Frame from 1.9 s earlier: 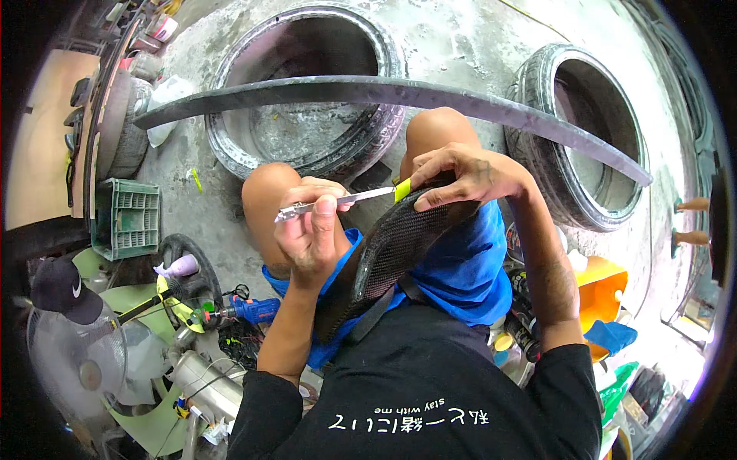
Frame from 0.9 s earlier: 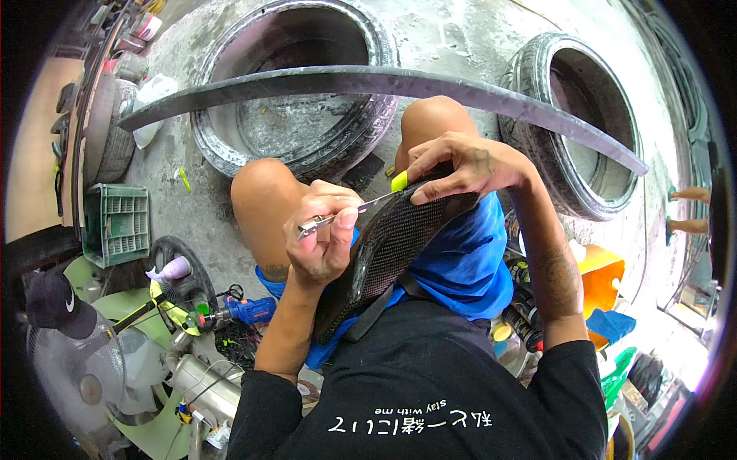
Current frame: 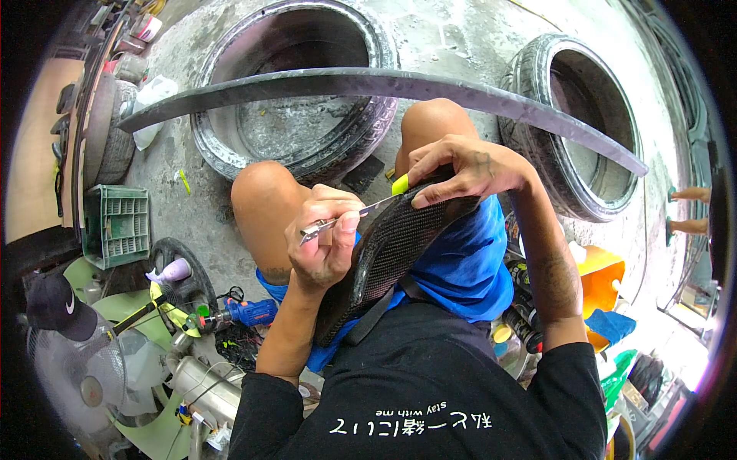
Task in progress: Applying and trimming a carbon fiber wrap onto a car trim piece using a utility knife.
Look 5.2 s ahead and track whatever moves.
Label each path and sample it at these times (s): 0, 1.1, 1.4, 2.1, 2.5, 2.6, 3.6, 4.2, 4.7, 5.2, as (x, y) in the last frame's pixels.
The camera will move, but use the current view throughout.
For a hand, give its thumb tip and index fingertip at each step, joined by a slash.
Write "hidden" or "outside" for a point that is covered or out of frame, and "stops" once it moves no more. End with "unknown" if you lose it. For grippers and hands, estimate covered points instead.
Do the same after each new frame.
metal utility knife: hidden (343, 219) (343, 220) (341, 219) (343, 220) (343, 220) (225, 214) (212, 244) (230, 226) (228, 231)
carbon fiber car trim piece: (383, 253) (387, 250) (387, 251) (386, 251) (387, 252) (387, 252) (384, 261) (416, 260) (427, 260) (430, 259)
small piece of yellow tape: (401, 185) (401, 185) (401, 186) (401, 186) (402, 186) (402, 186) (412, 183) (453, 172) (463, 173) (466, 172)
right hand: (420, 209)/(404, 193) (422, 210)/(404, 192) (422, 211)/(403, 191) (429, 208)/(409, 200) (426, 211)/(408, 197) (425, 210)/(408, 196) (433, 205)/(420, 189) (464, 195)/(455, 180) (476, 198)/(465, 183) (478, 198)/(467, 182)

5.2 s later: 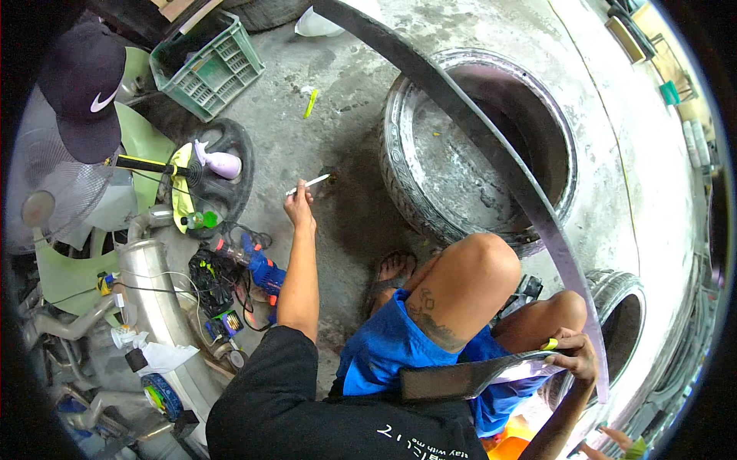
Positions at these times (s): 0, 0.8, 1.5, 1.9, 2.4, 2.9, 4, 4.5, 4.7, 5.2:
metal utility knife: (307, 184) (398, 259) (523, 381) (529, 385) (531, 389) (531, 390) (530, 391) (529, 390) (530, 391) (538, 369)
carbon fiber car trim piece: (481, 374) (483, 372) (497, 386) (500, 384) (505, 385) (506, 384) (506, 384) (505, 383) (504, 383) (490, 384)
small piece of yellow tape: (550, 344) (534, 342) (527, 367) (526, 364) stops
left hand: (301, 180)/(304, 185) (322, 220)/(344, 215) (505, 366)/(501, 361) (505, 370)/(503, 365) (502, 378)/(501, 370) (504, 379)/(503, 372) (505, 385)/(502, 376) (504, 383)/(507, 378) (507, 385)/(506, 378) (506, 342)/(504, 341)
right hand: (544, 364)/(545, 349) (530, 366)/(530, 349) (523, 388)/(520, 371) (523, 385)/(520, 369) stops

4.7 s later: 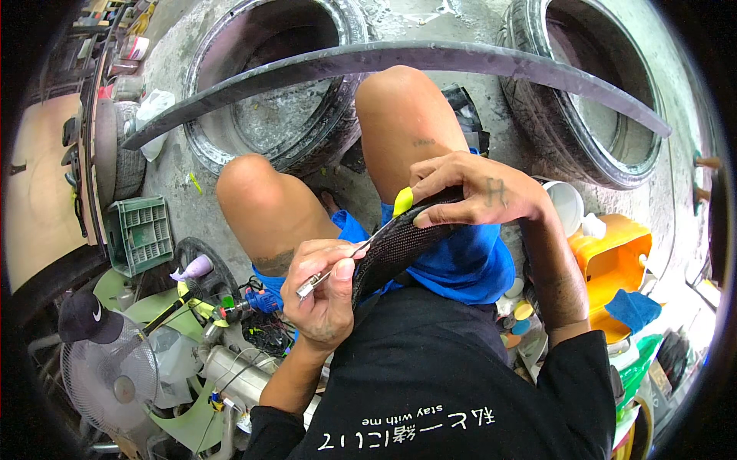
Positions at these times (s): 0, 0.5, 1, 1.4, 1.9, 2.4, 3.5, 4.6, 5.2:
metal utility knife: (346, 256) (264, 244) (174, 224) (232, 166) (231, 170) (230, 155) stops
carbon fiber car trim piece: (390, 250) (372, 263) (388, 264) (391, 266) (395, 267) (371, 270) (374, 254) (376, 253) (382, 252)
small piece of yellow tape: (403, 201) (407, 197) (435, 188) (441, 186) (444, 185) (418, 193) (411, 190) (408, 191) (404, 191)
left hand: (345, 262)/(342, 254) (260, 235)/(275, 230) (192, 194)/(194, 193) (244, 159)/(245, 164) (247, 158)/(243, 167) (213, 184)/(214, 186) (407, 196)/(401, 175) (396, 198)/(393, 177) (388, 197)/(390, 195)
right hand: (425, 230)/(408, 212) (426, 226)/(411, 207) (450, 215)/(442, 196) (452, 212)/(442, 195) (455, 212)/(443, 197) (434, 221)/(424, 202) (426, 224)/(412, 204) (422, 219)/(410, 203) (420, 220)/(406, 202)

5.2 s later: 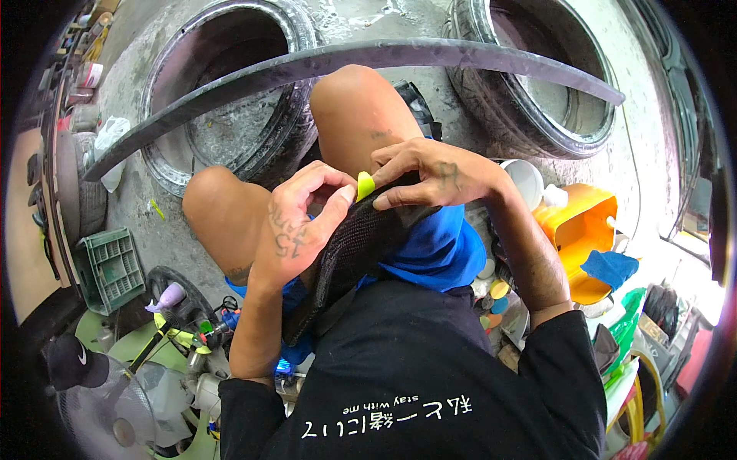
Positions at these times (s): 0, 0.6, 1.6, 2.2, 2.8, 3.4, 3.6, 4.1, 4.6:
carbon fiber car trim piece: (351, 247) (349, 248) (352, 246) (347, 260) (350, 261) (345, 263) (345, 263) (354, 262) (357, 260)
small piece of yellow tape: (365, 185) (365, 185) (371, 201) (381, 211) stops
left hand: (350, 193)/(352, 191) (337, 203)/(352, 191) (335, 219)/(362, 207) (351, 216)/(361, 210) (366, 211)/(374, 215) (366, 212)/(371, 220) (364, 214)/(370, 221) (368, 238)/(369, 212) (367, 238)/(366, 209)
right hand: (384, 210)/(368, 196) (384, 211)/(370, 196) (383, 211)/(373, 193) (401, 213)/(391, 208) (414, 223)/(403, 203) (397, 221)/(392, 182) (397, 222)/(391, 182) (400, 225)/(381, 201) (398, 223)/(378, 196)

